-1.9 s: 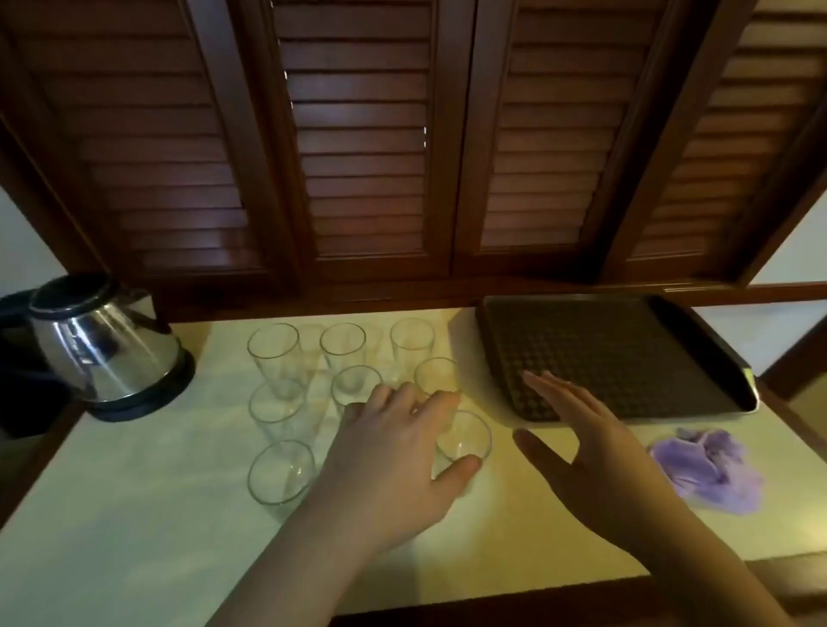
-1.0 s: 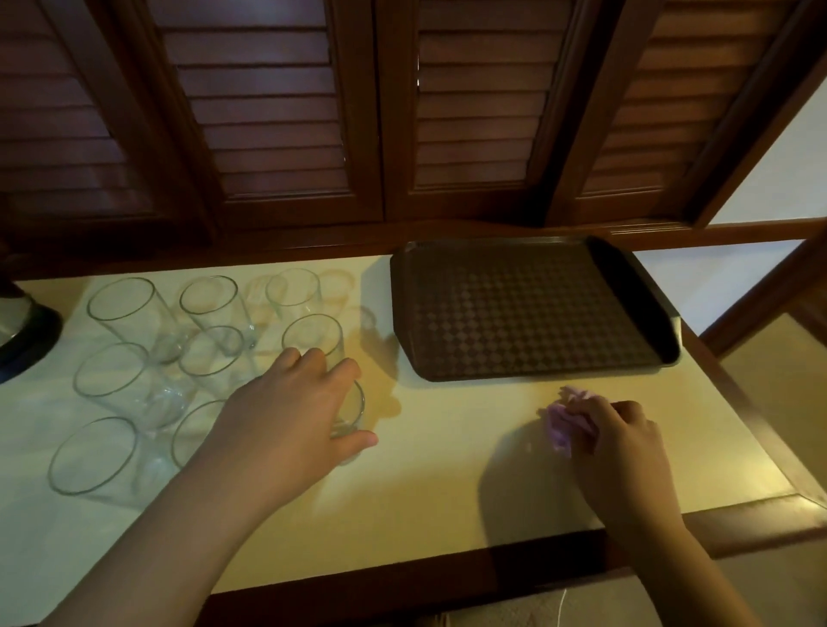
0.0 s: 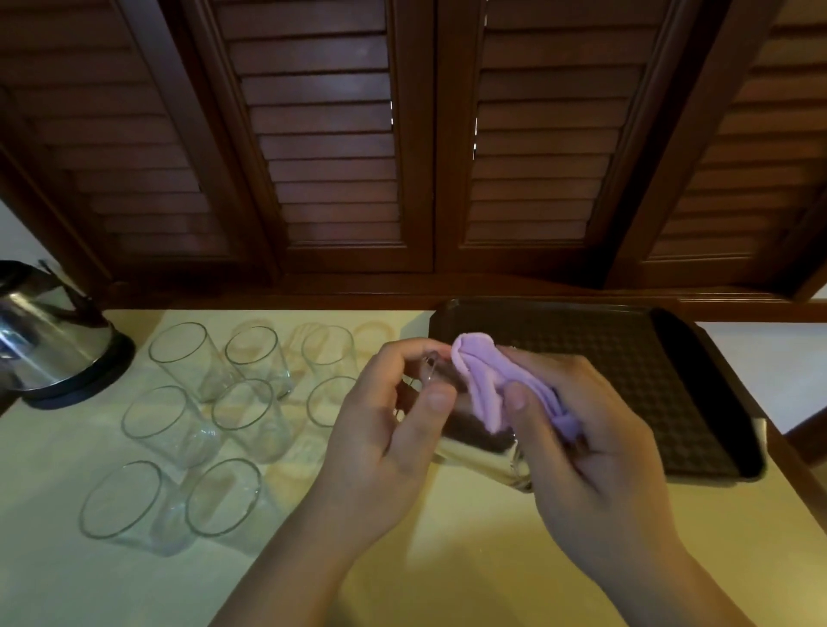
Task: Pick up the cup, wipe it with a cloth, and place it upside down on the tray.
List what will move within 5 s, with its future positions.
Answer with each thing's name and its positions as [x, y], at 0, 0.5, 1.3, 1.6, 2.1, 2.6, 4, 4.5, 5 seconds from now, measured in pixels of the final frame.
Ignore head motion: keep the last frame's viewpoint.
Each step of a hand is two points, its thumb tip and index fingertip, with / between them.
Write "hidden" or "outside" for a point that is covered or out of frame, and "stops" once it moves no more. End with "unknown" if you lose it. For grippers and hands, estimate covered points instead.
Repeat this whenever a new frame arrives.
clear drinking glass: [468, 427] [479, 390] [500, 360] [470, 351] [491, 348] [467, 329] hidden [462, 336] [455, 336]
purple cloth: [501, 381] [512, 389] [591, 350] [508, 344] [526, 385] [510, 318] hidden [495, 345] [514, 331]
left hand: [437, 372]/[450, 349] [439, 350]/[468, 345] [477, 341]/[442, 304] [426, 321]/[453, 313] [431, 321]/[429, 297] [395, 275]/[437, 318] unknown
right hand: [515, 391]/[496, 351] [512, 401]/[481, 363] [590, 339]/[588, 300] [497, 393]/[477, 352] [530, 359]/[491, 339] [501, 376]/[480, 339] unknown

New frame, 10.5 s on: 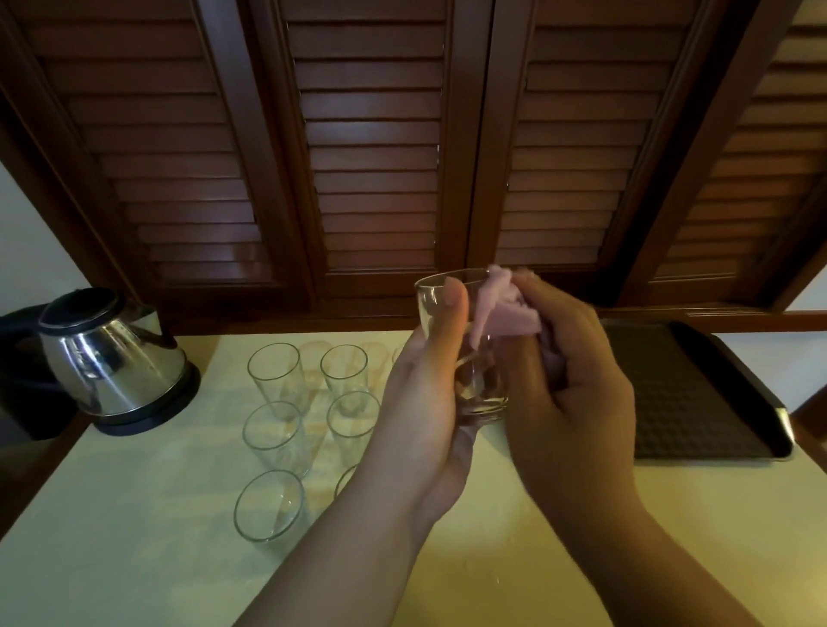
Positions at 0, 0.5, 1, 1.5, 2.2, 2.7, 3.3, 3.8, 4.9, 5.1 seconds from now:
clear drinking glass: [468, 346] [459, 343] [531, 353] [617, 310] [610, 325] [593, 341] [585, 335] [583, 331] [599, 341] [627, 353]
purple cloth: hidden hidden [568, 311] [682, 335] [684, 323] [632, 306] [634, 338] [628, 338] [643, 381] [668, 338]
left hand: [457, 292]/[494, 315] [414, 303]/[480, 316] [531, 304]/[557, 321] [655, 336]/[599, 299] [648, 316]/[588, 318] [587, 306]/[590, 318] [571, 298]/[599, 316] [570, 294]/[601, 311] [574, 283]/[600, 305] [668, 303]/[644, 323]

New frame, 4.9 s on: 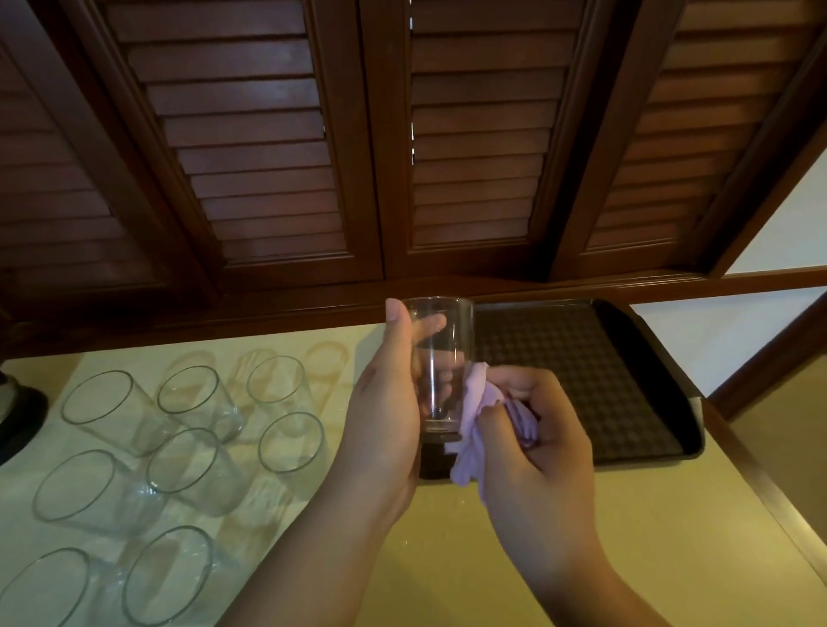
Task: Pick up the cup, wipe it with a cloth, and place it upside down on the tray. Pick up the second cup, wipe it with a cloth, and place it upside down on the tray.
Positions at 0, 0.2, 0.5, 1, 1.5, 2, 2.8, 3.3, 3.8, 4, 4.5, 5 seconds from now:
clear drinking glass: [441, 368] [470, 384] [488, 360] [489, 360] [549, 359] [580, 309] [600, 293] [596, 300] stops
purple cloth: [487, 420] [521, 362] [531, 399] [589, 409] [624, 409] [620, 411] [621, 410] [624, 413] [560, 397] [468, 418] [369, 467] [369, 471]
left hand: [396, 301]/[456, 316] [508, 323]/[507, 337] [508, 300]/[502, 326] [493, 310]/[487, 328] [582, 377]/[540, 348] [598, 329]/[573, 281] [619, 311]/[617, 267] [646, 289]/[607, 242] [579, 426]/[563, 425] [444, 461]/[440, 466] [334, 454]/[292, 388] [333, 459]/[302, 413]
right hand: [484, 400]/[473, 395] [516, 346]/[511, 332] [529, 358]/[516, 361] [588, 403]/[585, 388] [630, 420]/[627, 407] [628, 417]/[626, 408] [629, 414]/[628, 412] [631, 421]/[630, 412] [574, 414]/[556, 391] [477, 423]/[455, 407] [370, 435]/[352, 450] [374, 426]/[347, 434]

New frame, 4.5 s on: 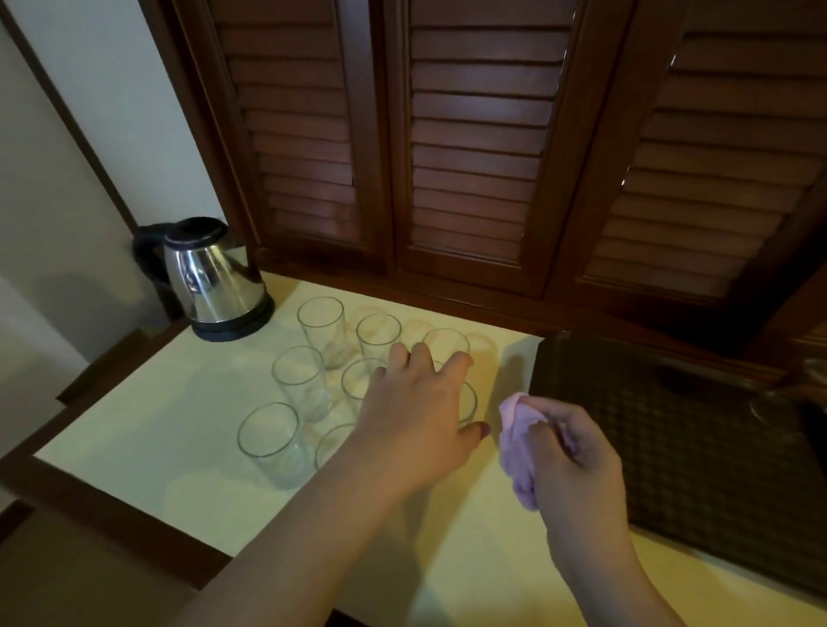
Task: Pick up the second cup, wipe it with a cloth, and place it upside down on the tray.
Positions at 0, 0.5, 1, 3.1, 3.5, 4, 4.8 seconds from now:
clear drinking glass: [459, 411] [460, 408] [487, 374] [522, 266] [526, 276] [522, 324] [540, 366]
purple cloth: [521, 442] [510, 449] [519, 341] [656, 236] [603, 273] [559, 310] [572, 300]
left hand: [490, 419]/[468, 352] [476, 427]/[457, 379] [501, 346]/[484, 326] [487, 248]/[491, 218] [469, 207]/[510, 233] [496, 228]/[532, 257] [501, 275]/[584, 320]
right hand: [528, 416]/[511, 421] [526, 413]/[499, 410] [523, 340]/[506, 317] [676, 275]/[658, 232] [612, 307]/[603, 256] [588, 296]/[547, 287] [586, 332]/[589, 276]

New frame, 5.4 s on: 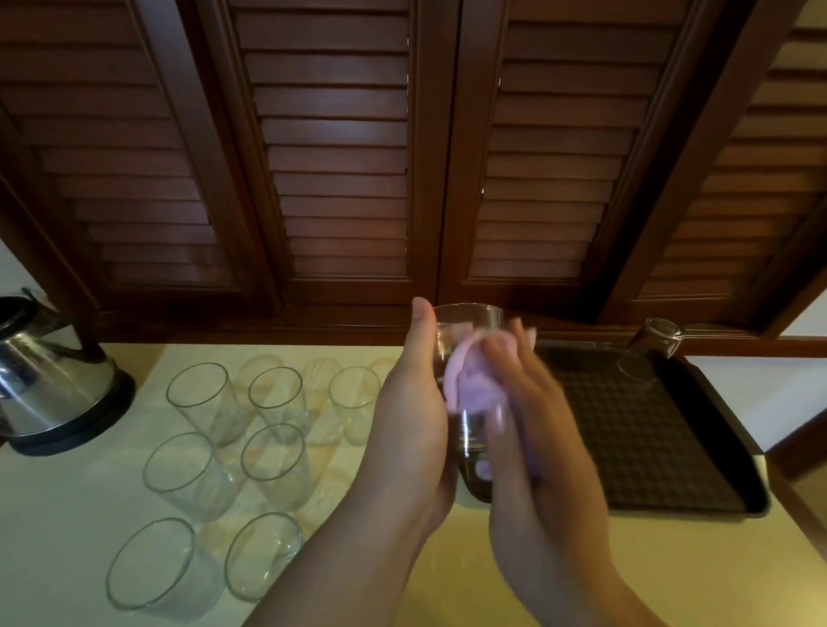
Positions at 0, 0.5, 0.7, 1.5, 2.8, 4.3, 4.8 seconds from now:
clear drinking glass: [470, 385] [483, 392] [507, 393] [548, 380] [606, 379] [615, 387] [621, 384]
purple cloth: [483, 378] [512, 396] [528, 345] [581, 393] [629, 393] [668, 407] [681, 393]
left hand: [418, 303]/[493, 330] [467, 308]/[525, 351] [477, 312]/[523, 348] [578, 315]/[581, 351] [604, 314]/[608, 345] [580, 331]/[637, 370] [606, 334]/[630, 353]
right hand: [492, 408]/[487, 341] [524, 427]/[526, 356] [540, 373]/[539, 319] [587, 424]/[590, 361] [644, 414]/[635, 358] [678, 424]/[654, 380] [693, 406]/[676, 352]

